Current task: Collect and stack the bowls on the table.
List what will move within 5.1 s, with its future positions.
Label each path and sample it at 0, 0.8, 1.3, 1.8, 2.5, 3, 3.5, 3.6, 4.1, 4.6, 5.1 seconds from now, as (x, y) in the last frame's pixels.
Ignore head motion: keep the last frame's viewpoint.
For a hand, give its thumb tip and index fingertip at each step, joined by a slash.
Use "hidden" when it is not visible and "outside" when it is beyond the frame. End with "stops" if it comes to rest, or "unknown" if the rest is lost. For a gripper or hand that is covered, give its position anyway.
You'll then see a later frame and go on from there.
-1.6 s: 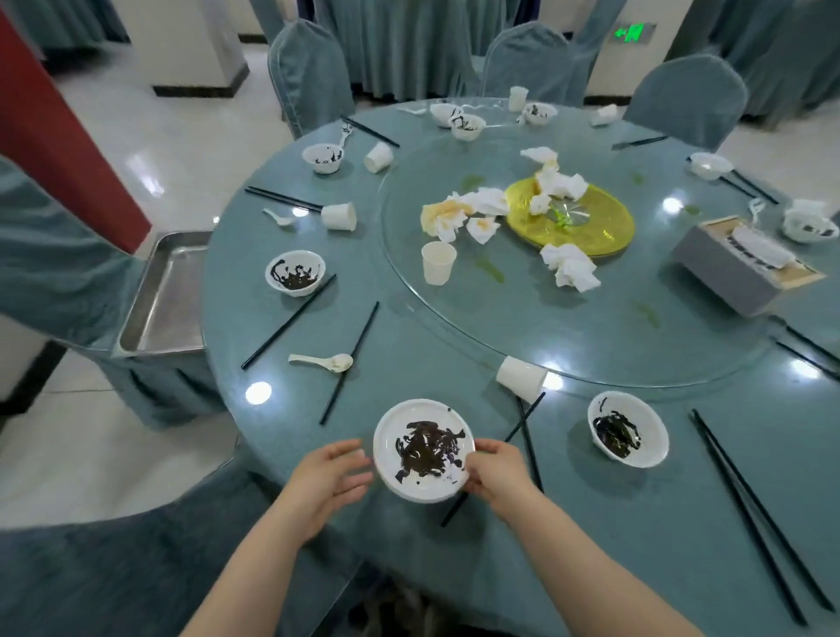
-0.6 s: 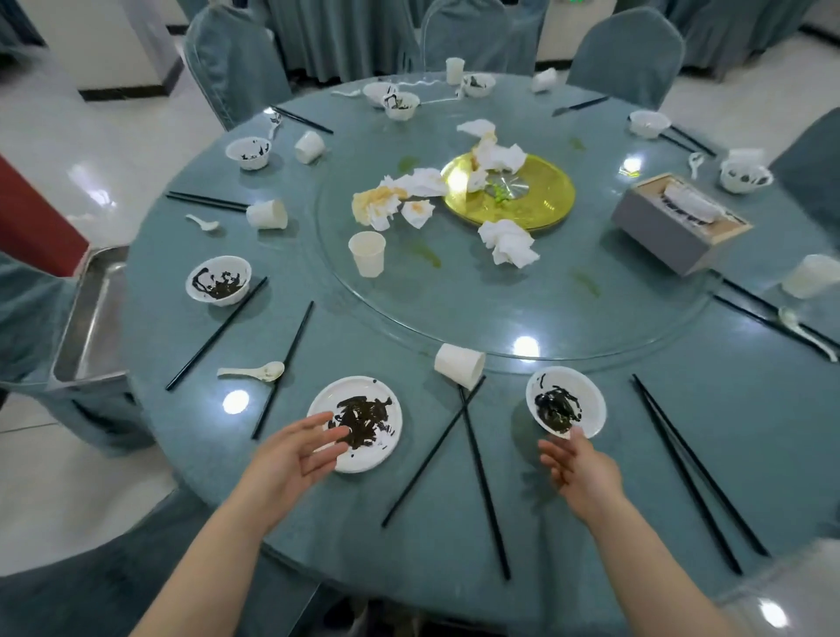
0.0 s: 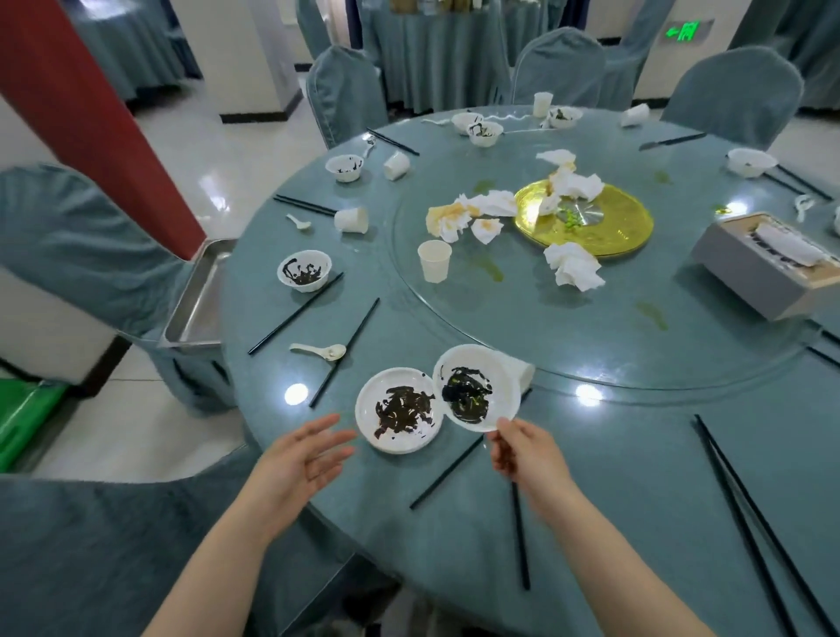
white bowl with dark scraps: (476, 387) outside outside outside outside (14, 188) (113, 168) (121, 169) (155, 178) (108, 168) outside
white bowl with dark scraps: (304, 269) (304, 269) (304, 269) (304, 269) (304, 269) (304, 269) (304, 269) (304, 269) (306, 267) (213, 213) (5, 163)
left hand: (333, 435)/(339, 417) outside outside outside outside outside (71, 159)/(101, 166) (82, 160)/(109, 166) (122, 166)/(145, 175) (75, 163)/(95, 164) outside
right hand: (498, 421)/(489, 438) outside outside outside (43, 339)/(44, 342) (162, 278)/(155, 279) (213, 274)/(231, 282) (223, 273)/(255, 289) (284, 281)/(303, 274) (200, 228)/(212, 218) (4, 172)/outside

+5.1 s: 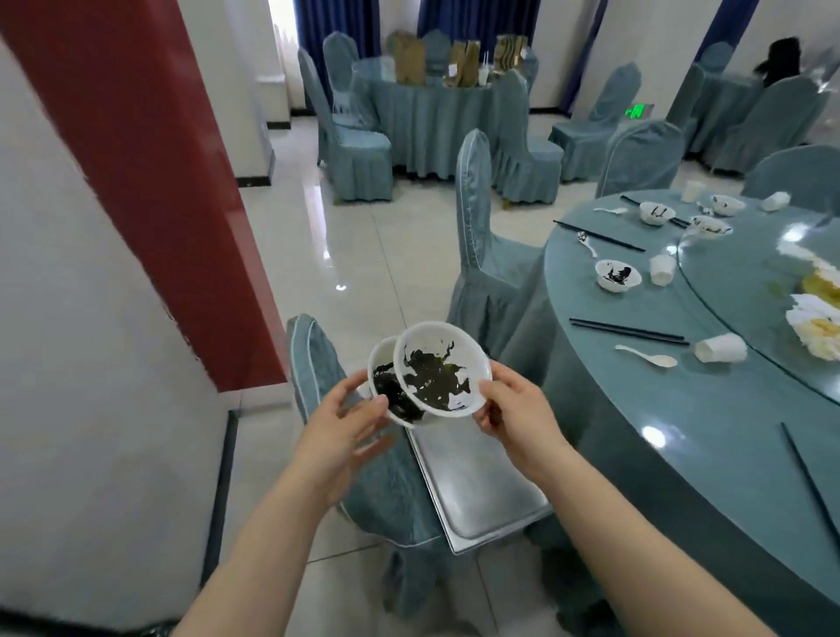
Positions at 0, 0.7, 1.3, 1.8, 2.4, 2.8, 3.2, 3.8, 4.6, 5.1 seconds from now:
white bowl with dark scraps: (442, 369) (276, 296) (333, 225) (347, 167) (390, 147) (476, 138) (520, 150) (540, 154) hidden hidden
white bowl with dark scraps: (617, 274) (617, 274) (617, 274) (617, 274) (617, 274) (617, 274) (619, 275) (589, 234) (552, 158) (568, 165)
left hand: (392, 401)/(378, 372) (233, 291)/(246, 289) (307, 227)/(309, 223) (326, 161)/(329, 162) (372, 139)/(375, 139) (461, 129)/(464, 129) (507, 138)/(512, 143) (527, 147)/(530, 145) (534, 135)/(541, 138) (556, 145)/(564, 147)
right hand: (478, 391)/(460, 366) (307, 303)/(288, 283) (392, 258)/(393, 255) (396, 222)/(394, 221) (454, 207)/(452, 205) (541, 225)/(539, 227) (600, 259)/(584, 258) (569, 231)/(563, 225) (543, 155)/(552, 155) (572, 154)/(572, 158)

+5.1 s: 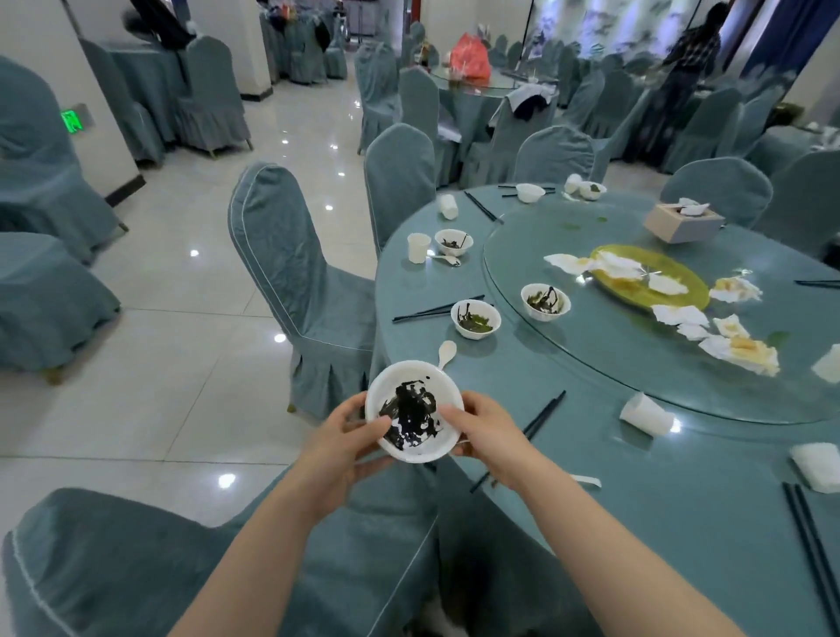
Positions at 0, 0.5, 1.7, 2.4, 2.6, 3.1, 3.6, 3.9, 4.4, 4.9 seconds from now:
white bowl with dark scraps: (415, 411) (405, 338) (427, 326) (248, 407) (115, 553) hidden hidden hidden hidden hidden
white bowl with green scraps: (475, 318) (475, 318) (517, 293) (277, 343) (160, 463) outside outside outside outside (72, 223)
left hand: (389, 421)/(387, 397) (392, 341)/(388, 329) (416, 328)/(411, 319) (204, 416)/(226, 412) (40, 566)/(85, 551) outside outside outside outside (14, 216)/(29, 212)
right hand: (440, 405)/(435, 408) (487, 343)/(485, 350) (529, 314)/(529, 315) (325, 345)/(344, 346) (226, 442)/(250, 451) outside outside outside outside (156, 247)/(145, 253)

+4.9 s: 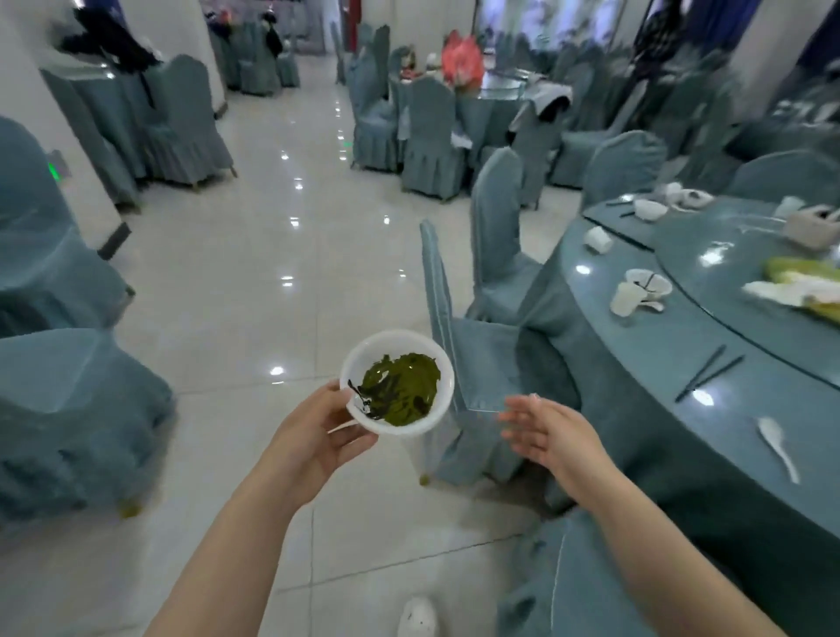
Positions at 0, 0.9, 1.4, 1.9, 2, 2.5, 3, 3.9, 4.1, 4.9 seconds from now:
white bowl with green scraps: (396, 382) (547, 199) (563, 207) (557, 229) (556, 228) (538, 215) (430, 218) hidden hidden hidden
white bowl with green scraps: (648, 284) (648, 284) (648, 284) (645, 282) (647, 281) (601, 232) (456, 212) (314, 174) (306, 156) (390, 103)
left hand: (351, 399)/(366, 387) (521, 199)/(527, 203) (545, 207)/(548, 209) (542, 227)/(542, 230) (542, 226)/(542, 230) (520, 218)/(522, 217) (424, 211)/(422, 209) (294, 161)/(299, 170) (288, 147)/(293, 153) (376, 102)/(379, 102)
right hand: (527, 397)/(504, 405) (647, 280)/(634, 280) (659, 294)/(653, 296) (656, 294)/(652, 299) (655, 294)/(653, 297) (616, 242)/(615, 242) (475, 214)/(471, 209) (331, 170)/(328, 174) (321, 150)/(318, 152) (431, 120)/(428, 122)

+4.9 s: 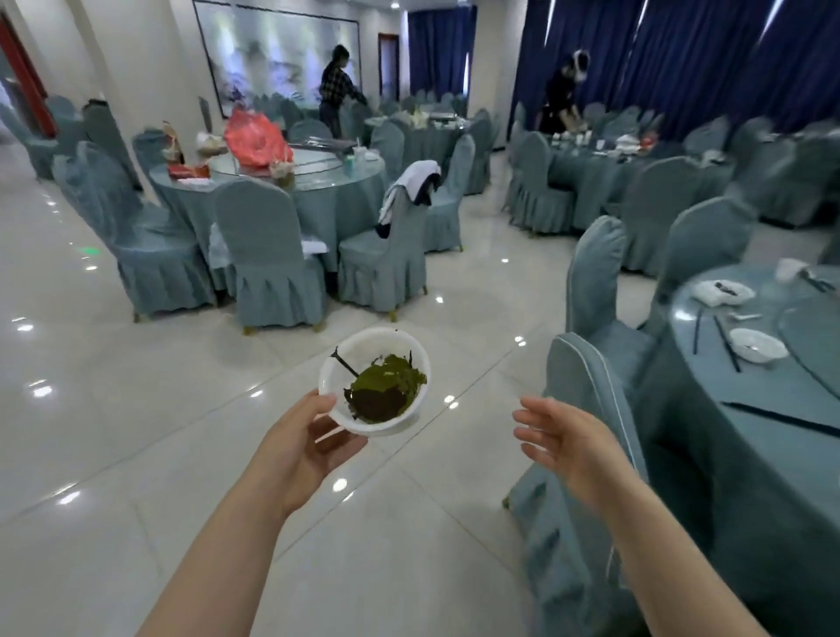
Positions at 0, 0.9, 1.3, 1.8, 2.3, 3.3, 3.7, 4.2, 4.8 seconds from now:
white bowl with green scraps: (374, 381) (515, 190) (585, 175) (650, 184) (689, 207) (702, 217) (694, 213) (660, 195) (564, 178)
white bowl with dark scraps: (757, 345) (757, 345) (757, 345) (757, 345) (757, 345) (750, 291) (729, 294) (712, 210) (582, 188)
left hand: (338, 401)/(346, 396) (496, 195)/(500, 194) (570, 183)/(573, 184) (638, 193)/(641, 197) (676, 215)/(678, 218) (686, 218)/(685, 223) (676, 215)/(677, 219) (644, 198)/(644, 201) (567, 182)/(566, 180)
right hand: (537, 404)/(520, 405) (608, 242)/(601, 244) (662, 247)/(656, 249) (700, 283)/(702, 285) (734, 333)/(746, 358) (753, 297)/(761, 298) (742, 298)/(735, 299) (721, 215)/(718, 213) (592, 187)/(594, 186)

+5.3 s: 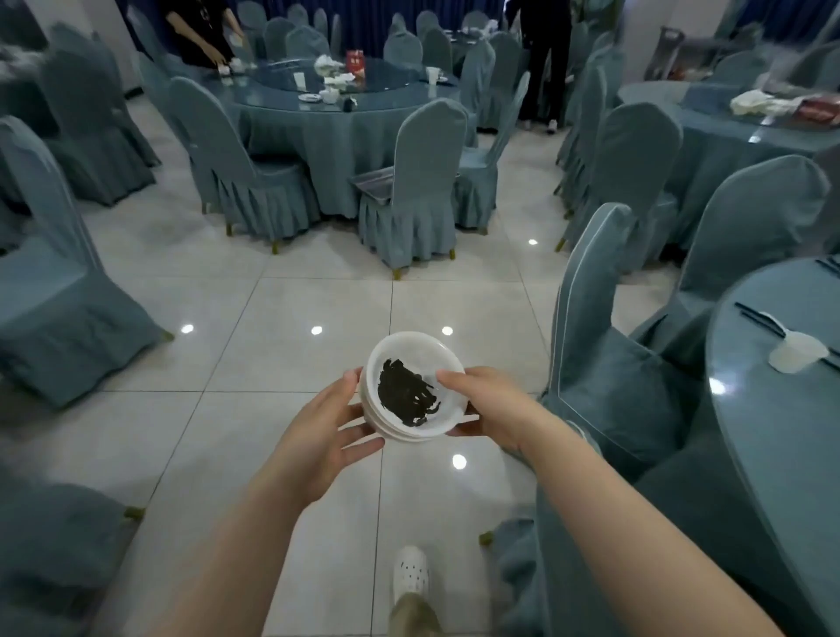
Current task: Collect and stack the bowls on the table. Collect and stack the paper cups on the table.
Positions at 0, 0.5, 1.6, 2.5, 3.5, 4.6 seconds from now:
white bowl with dark scraps: (415, 384) (434, 232) (630, 137) (791, 173) outside outside
left hand: (356, 370)/(379, 371) (411, 223)/(417, 226) (619, 125)/(623, 131) (778, 143)/(782, 151) outside outside
right hand: (435, 374)/(429, 386) (457, 236)/(453, 244) (641, 151)/(636, 152) (782, 193)/(790, 193) outside outside

